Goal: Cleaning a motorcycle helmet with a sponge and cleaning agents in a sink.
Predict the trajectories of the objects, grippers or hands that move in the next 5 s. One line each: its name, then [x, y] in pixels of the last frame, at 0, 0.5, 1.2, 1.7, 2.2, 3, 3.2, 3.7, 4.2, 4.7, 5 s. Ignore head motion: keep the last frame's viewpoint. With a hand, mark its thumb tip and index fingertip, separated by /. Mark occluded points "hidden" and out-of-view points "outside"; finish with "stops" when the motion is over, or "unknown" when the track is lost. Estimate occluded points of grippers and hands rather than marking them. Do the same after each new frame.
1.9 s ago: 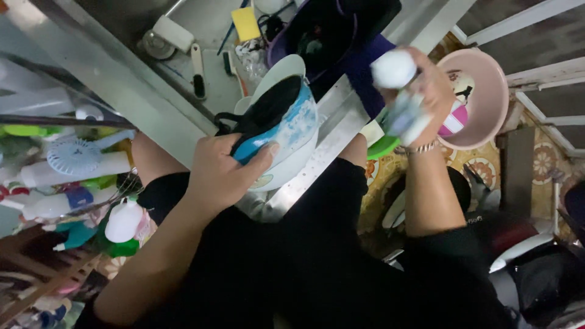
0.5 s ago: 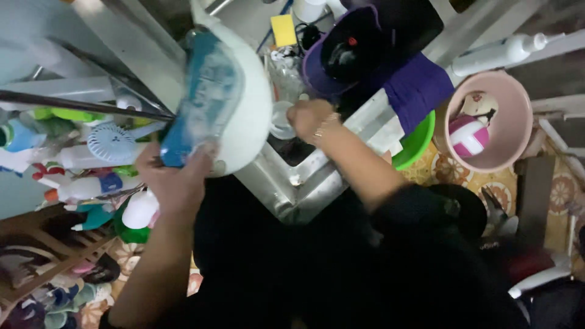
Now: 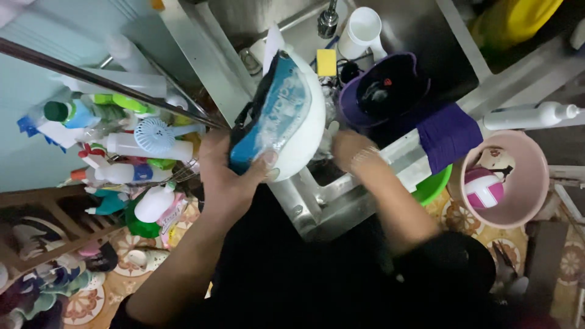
white and blue helmet: [279, 114] [328, 137] [356, 144] [361, 146] [360, 149] [350, 152] [330, 138] [328, 134] [326, 128] [334, 133] [339, 140]
white scrub brush: [329, 139] [398, 132] [400, 146] [398, 149] [378, 182] [385, 178] [393, 165] [367, 171] [361, 179] [380, 148] [388, 135]
left hand: [270, 151]/[250, 135] [318, 166]/[308, 152] [362, 180]/[342, 180] [362, 185]/[344, 182] [359, 194]/[343, 184] [363, 209]/[336, 193] [346, 212]/[322, 205] [322, 202]/[315, 203] [318, 196]/[311, 202] [323, 193]/[316, 200] [326, 199]/[319, 202]
right hand: [339, 151]/[336, 147] [404, 163]/[418, 131] [402, 165]/[401, 147] [405, 170]/[408, 164] [394, 197]/[386, 181] [399, 195]/[405, 209] [398, 181]/[400, 170] [385, 194]/[379, 187] [367, 199]/[366, 181] [388, 170]/[391, 173] [391, 153]/[395, 134]

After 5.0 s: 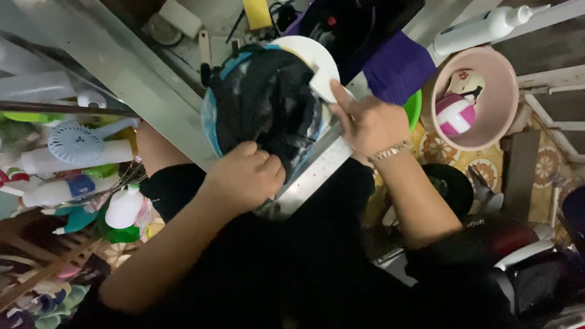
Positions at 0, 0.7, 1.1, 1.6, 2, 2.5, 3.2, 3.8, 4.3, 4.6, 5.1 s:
white and blue helmet: [268, 105] [275, 102] [274, 108] [277, 108] [277, 103] [277, 101] [284, 96] [283, 99] [283, 100] [287, 102] [286, 105]
white scrub brush: [325, 87] [345, 95] [337, 51] [330, 62] [326, 57] [332, 60] [353, 102] [346, 121] [349, 112] [348, 118] [342, 70]
right hand: [333, 106]/[332, 84] [351, 119]/[353, 93] [342, 84]/[344, 66] [342, 91]/[337, 59] [339, 84]/[337, 52] [342, 89]/[341, 62] [360, 130]/[358, 113] [363, 138]/[360, 124] [349, 141]/[353, 114] [348, 147]/[357, 113] [339, 104]/[353, 67]

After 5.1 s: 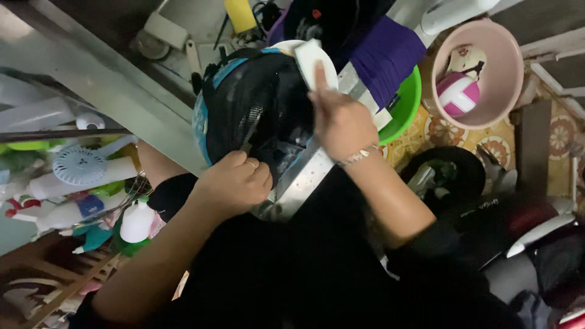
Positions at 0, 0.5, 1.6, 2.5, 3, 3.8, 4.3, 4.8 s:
white and blue helmet: [261, 108] [255, 107] [257, 111] [268, 105] [260, 109] [127, 94] [180, 130] [247, 146]
white scrub brush: [313, 66] [282, 54] [297, 61] [229, 85] [253, 69] [276, 66] [288, 64] [305, 90]
left hand: [261, 179]/[252, 186] [258, 176]/[249, 185] [257, 180]/[251, 184] [262, 181]/[254, 182] [256, 183]/[248, 184] [118, 178]/[113, 162] [134, 208]/[127, 195] [211, 171]/[213, 148]
right hand: [316, 100]/[323, 62] [286, 90]/[292, 52] [298, 90]/[303, 56] [256, 110]/[248, 104] [270, 104]/[266, 101] [255, 104]/[256, 101] [299, 84]/[298, 92] [293, 148]/[293, 119]

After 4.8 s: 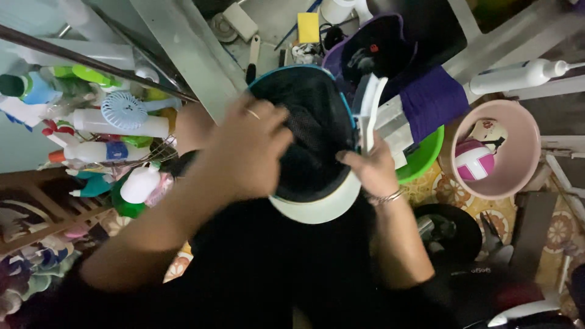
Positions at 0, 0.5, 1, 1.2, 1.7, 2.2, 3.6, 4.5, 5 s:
white and blue helmet: [306, 142] [303, 137] [299, 136] [310, 125] [335, 115] [337, 118] [353, 130] [339, 129] [213, 79]
white scrub brush: [369, 110] [373, 141] [375, 147] [381, 139] [367, 138] [335, 160] [331, 186] [397, 145] [437, 65]
left hand: [274, 152]/[287, 132] [329, 129]/[312, 113] [298, 179]/[240, 130] [288, 173]/[264, 119] [271, 149]/[298, 120] [287, 141]/[313, 109] [320, 183]/[321, 139] [304, 166]/[309, 122] [194, 128]/[174, 79]
right hand: [341, 157]/[348, 133] [328, 169]/[340, 150] [326, 169]/[338, 155] [352, 159]/[351, 157] [373, 162]/[371, 136] [344, 183]/[338, 156] [349, 206]/[341, 187] [404, 165]/[392, 143] [420, 98]/[435, 75]

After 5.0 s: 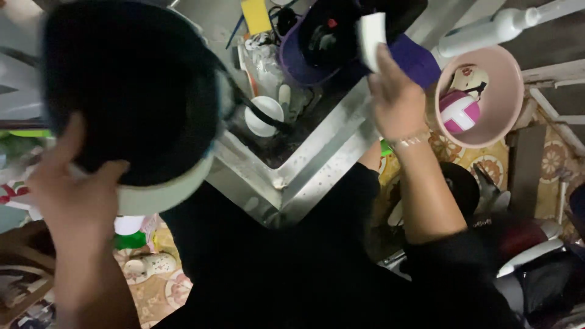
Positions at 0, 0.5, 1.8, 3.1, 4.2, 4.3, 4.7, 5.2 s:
white and blue helmet: [135, 102] [98, 86] [138, 81] [272, 126] [265, 123] [266, 128] [263, 126] [263, 124]
white scrub brush: [373, 41] [189, 51] stops
yellow sponge: [256, 16] [256, 16] [262, 78] [308, 125] [292, 140] [295, 127] [283, 123] [273, 66]
left hand: [129, 162]/[86, 114] [110, 151]/[58, 110] [124, 126]/[87, 87] [230, 117]/[230, 111] [229, 128]/[227, 126] [231, 127]/[227, 123] [216, 137]/[230, 100] [221, 140]/[193, 87]
right hand: [376, 72]/[387, 44] [270, 72]/[269, 65] [275, 84]/[272, 76] [330, 139]/[311, 127] [311, 143]/[296, 124] [307, 132]/[299, 118] [297, 131]/[287, 114] [296, 82]/[290, 52]

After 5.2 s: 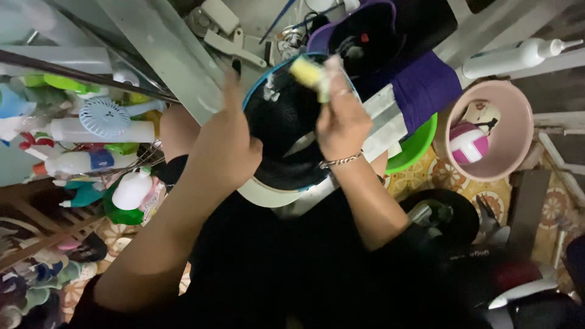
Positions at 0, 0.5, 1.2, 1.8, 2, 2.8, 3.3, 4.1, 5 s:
white and blue helmet: [292, 128] [304, 124] [298, 126] [301, 127] [304, 122] [295, 132] [308, 118] [311, 135] [306, 148]
yellow sponge: [311, 75] [266, 107] [283, 93] [288, 100] [269, 112] [304, 72] [261, 137] [306, 142] [309, 173]
left hand: [250, 137]/[233, 84] [257, 136]/[251, 91] [257, 142]/[253, 101] [258, 137]/[249, 122] [257, 133]/[251, 115] [261, 142]/[255, 119] [272, 149]/[258, 124] [264, 117]/[265, 69] [265, 124]/[272, 82]
right hand: [330, 94]/[331, 65] [275, 121]/[264, 111] [289, 98]/[277, 81] [299, 103]/[281, 92] [283, 113]/[267, 98] [321, 76]/[300, 52] [274, 153]/[251, 132] [335, 163]/[320, 148] [334, 182]/[310, 169]

